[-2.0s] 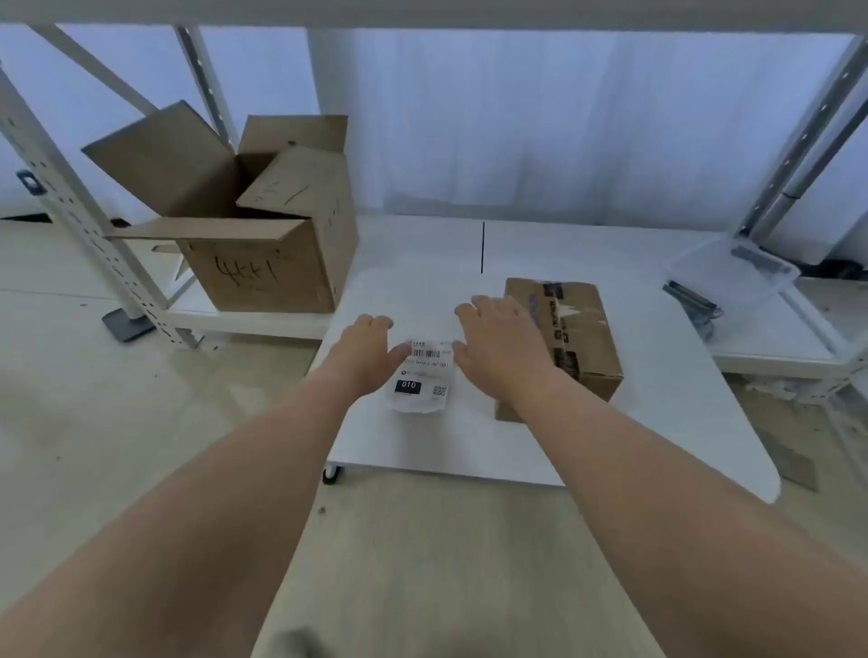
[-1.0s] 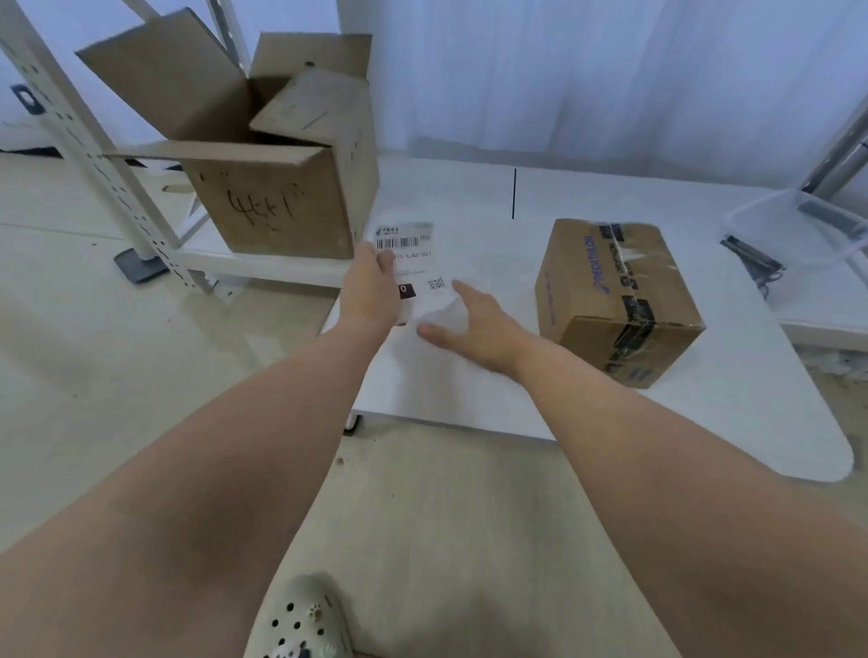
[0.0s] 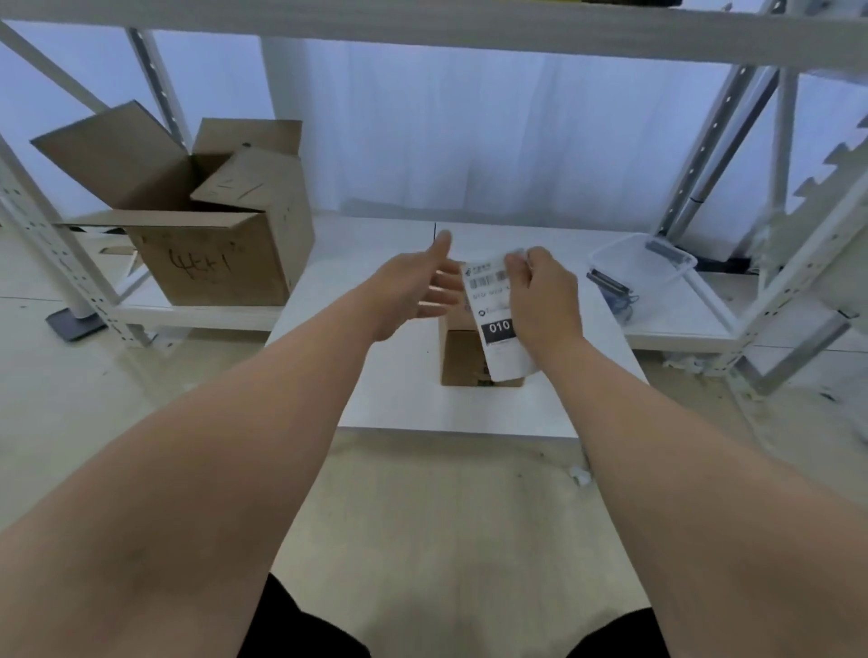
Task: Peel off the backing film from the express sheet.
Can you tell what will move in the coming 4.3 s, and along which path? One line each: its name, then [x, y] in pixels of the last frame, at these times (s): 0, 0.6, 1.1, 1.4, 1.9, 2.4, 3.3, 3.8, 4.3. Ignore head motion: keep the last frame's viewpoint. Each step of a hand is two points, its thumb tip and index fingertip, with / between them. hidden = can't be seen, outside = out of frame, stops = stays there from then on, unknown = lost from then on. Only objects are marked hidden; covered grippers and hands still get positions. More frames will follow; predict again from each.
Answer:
white printed express label: [498, 319] [470, 319] [478, 349] [483, 332] [474, 331] [436, 335] [444, 321] [445, 321] [444, 305]
left hand: [454, 239]/[465, 277] [445, 269]/[446, 281] [438, 307]/[434, 312] [441, 302]/[441, 310] [447, 296]/[436, 308] [444, 281]/[445, 291] [440, 272]/[444, 280] stops
right hand: [516, 249]/[511, 276] [482, 249]/[496, 294] [485, 291]/[479, 301] [489, 269]/[490, 296] [467, 284]/[489, 283] [453, 285]/[436, 275] [457, 264]/[450, 264] [455, 264]/[449, 266] [447, 266]/[452, 269]

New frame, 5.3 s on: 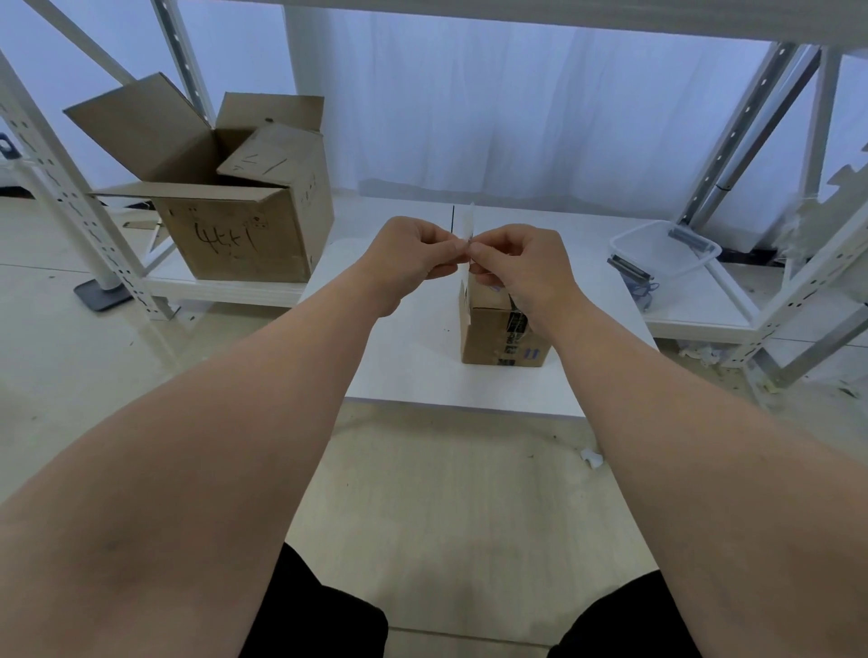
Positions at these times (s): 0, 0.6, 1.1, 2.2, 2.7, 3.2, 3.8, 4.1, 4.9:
white printed express label: [468, 269] [460, 262] [460, 271] [466, 268] [462, 267] [461, 283] [457, 300] [464, 288] [460, 256]
left hand: [465, 245]/[466, 256] [461, 243]/[462, 251] [461, 243]/[463, 251] [460, 240]/[462, 247] [461, 237]/[459, 246] [460, 258]/[456, 252] [467, 257]/[451, 268] [465, 263]/[457, 267] [458, 236]/[449, 245]
right hand: [470, 245]/[469, 248] [465, 245]/[462, 243] [464, 243]/[462, 245] [482, 232]/[477, 238] [468, 239]/[462, 241] [475, 251]/[461, 239] [465, 251]/[460, 258] [467, 265]/[464, 266] [465, 256]/[456, 245]

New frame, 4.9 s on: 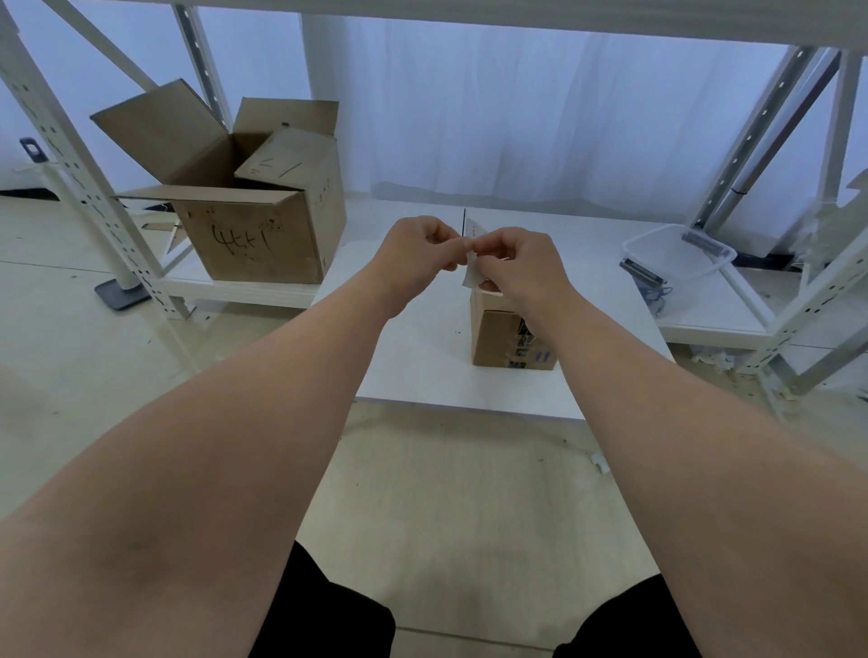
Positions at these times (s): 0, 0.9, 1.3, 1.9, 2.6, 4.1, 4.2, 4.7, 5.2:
white printed express label: [473, 259] [473, 265] [477, 271] [475, 272] [472, 267] [470, 264] [473, 267] [481, 263] [470, 231]
left hand: [472, 239]/[462, 248] [473, 253]/[472, 258] [480, 244]/[471, 252] [472, 251]/[470, 256] [451, 247]/[450, 251] [453, 243]/[445, 238] [465, 244]/[452, 237] [464, 251]/[466, 239] [454, 216]/[456, 240]
right hand: [479, 259]/[470, 248] [471, 242]/[470, 246] [472, 248]/[475, 255] [473, 243]/[477, 255] [486, 244]/[486, 246] [489, 242]/[483, 241] [491, 238]/[482, 238] [484, 223]/[480, 237] [477, 245]/[475, 238]

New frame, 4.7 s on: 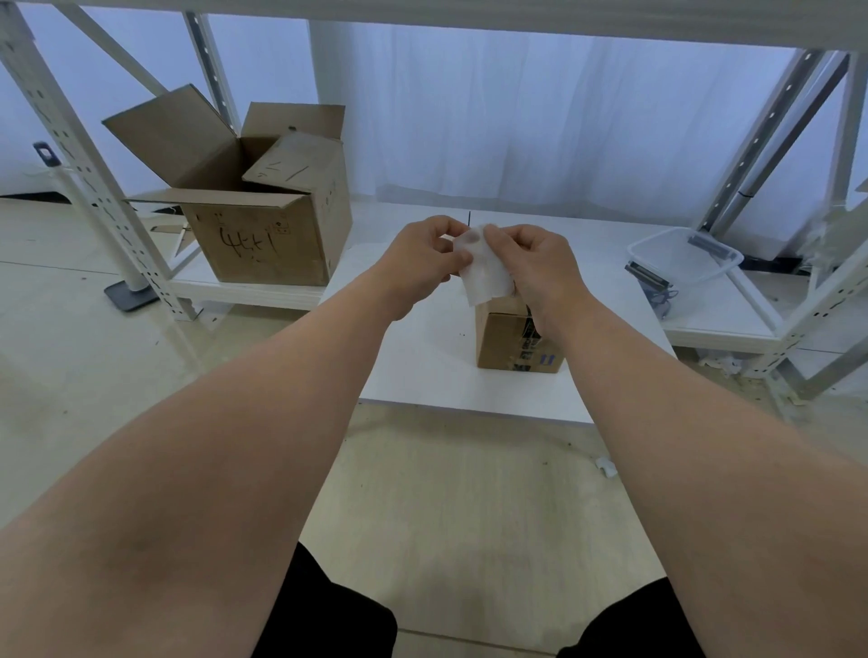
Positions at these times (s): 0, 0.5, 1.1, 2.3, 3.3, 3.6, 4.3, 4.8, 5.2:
white printed express label: [486, 266] [475, 234] [475, 233] [479, 235] [491, 227] [495, 224] [483, 235] [482, 238] [479, 245]
translucent backing film: hidden hidden hidden [465, 232] [461, 220] [462, 217] [442, 234] [434, 242] [439, 268]
left hand: [469, 254]/[471, 243] [459, 219]/[461, 243] [464, 232]/[462, 249] [472, 249]/[469, 249] [443, 221]/[448, 226] [452, 227]/[448, 227] [448, 230]/[448, 228] [435, 240]/[424, 230] [439, 260]/[425, 208]
right hand: [489, 226]/[485, 240] [482, 249]/[480, 241] [485, 243]/[481, 244] [487, 241]/[479, 245] [499, 234]/[490, 235] [501, 242]/[496, 227] [494, 245]/[493, 241] [492, 246]/[492, 245] [489, 249]/[491, 252]

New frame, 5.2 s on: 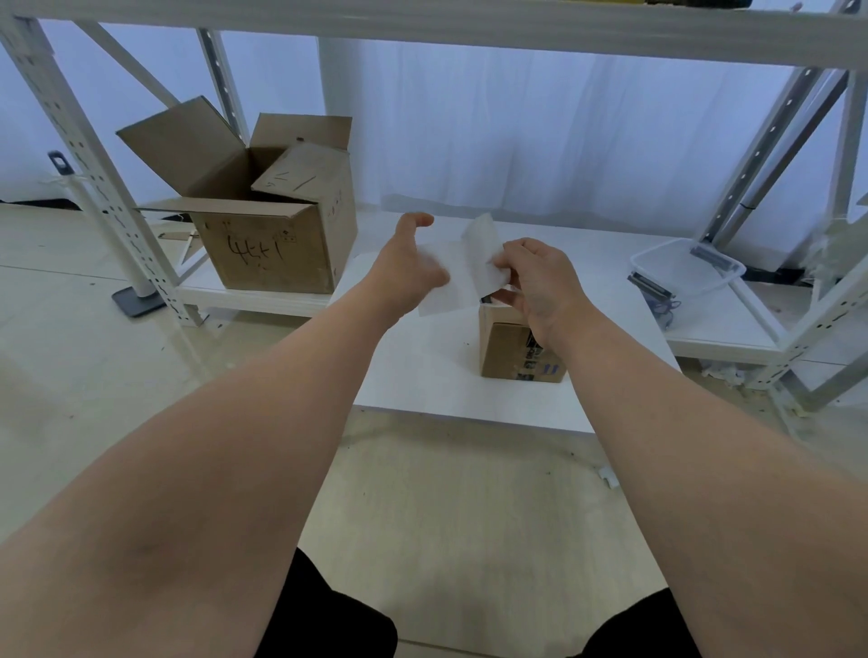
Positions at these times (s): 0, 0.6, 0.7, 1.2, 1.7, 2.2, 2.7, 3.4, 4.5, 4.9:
white printed express label: [484, 256] [479, 271] [478, 276] [470, 272] [474, 276] [478, 271] [476, 265] [491, 261] [525, 248] [523, 256]
translucent backing film: [445, 278] [441, 294] [439, 294] [430, 290] [433, 296] [438, 300] [435, 289] [432, 274] [434, 259] [428, 270]
left hand: [445, 271]/[432, 220] [443, 262]/[432, 247] [444, 266]/[438, 250] [439, 266]/[439, 267] [437, 268]/[434, 265] [436, 272]/[434, 278] [421, 260]/[424, 267] [413, 246]/[409, 252] [414, 226]/[401, 248] [416, 249]/[411, 252]
right hand: [494, 260]/[496, 263] [500, 278]/[497, 254] [501, 280]/[497, 252] [481, 280]/[480, 279] [494, 270]/[497, 266] [497, 266]/[495, 260] [498, 261]/[498, 259] [523, 253]/[526, 242] [561, 243]/[569, 250] [558, 240]/[565, 248]

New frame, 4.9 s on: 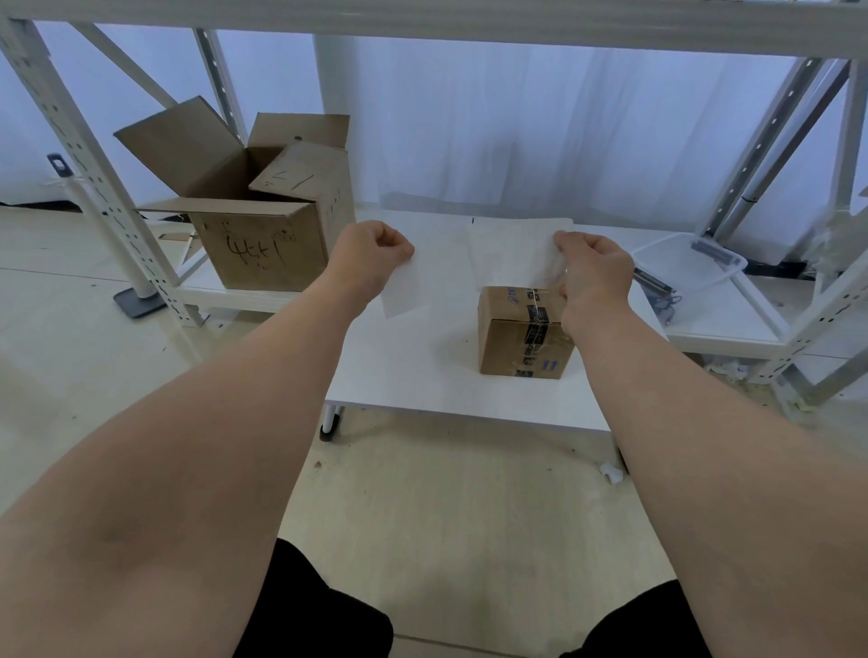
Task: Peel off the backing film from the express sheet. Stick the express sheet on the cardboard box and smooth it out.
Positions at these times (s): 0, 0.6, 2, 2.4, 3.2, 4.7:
white printed express label: [519, 252] [513, 269] [490, 250] [489, 245] [526, 224] [517, 251]
translucent backing film: [425, 267] [431, 298] [411, 265] [419, 245] [428, 249] hidden
left hand: [412, 246]/[407, 250] [406, 274]/[416, 267] [417, 233]/[417, 236] [416, 235]/[414, 238] [411, 246]/[411, 252] [383, 364]/[390, 345]
right hand: [554, 235]/[562, 243] [555, 240]/[573, 224] [532, 245]/[532, 243] [534, 247]/[534, 246] [570, 229]/[581, 223] [547, 248]/[546, 250]

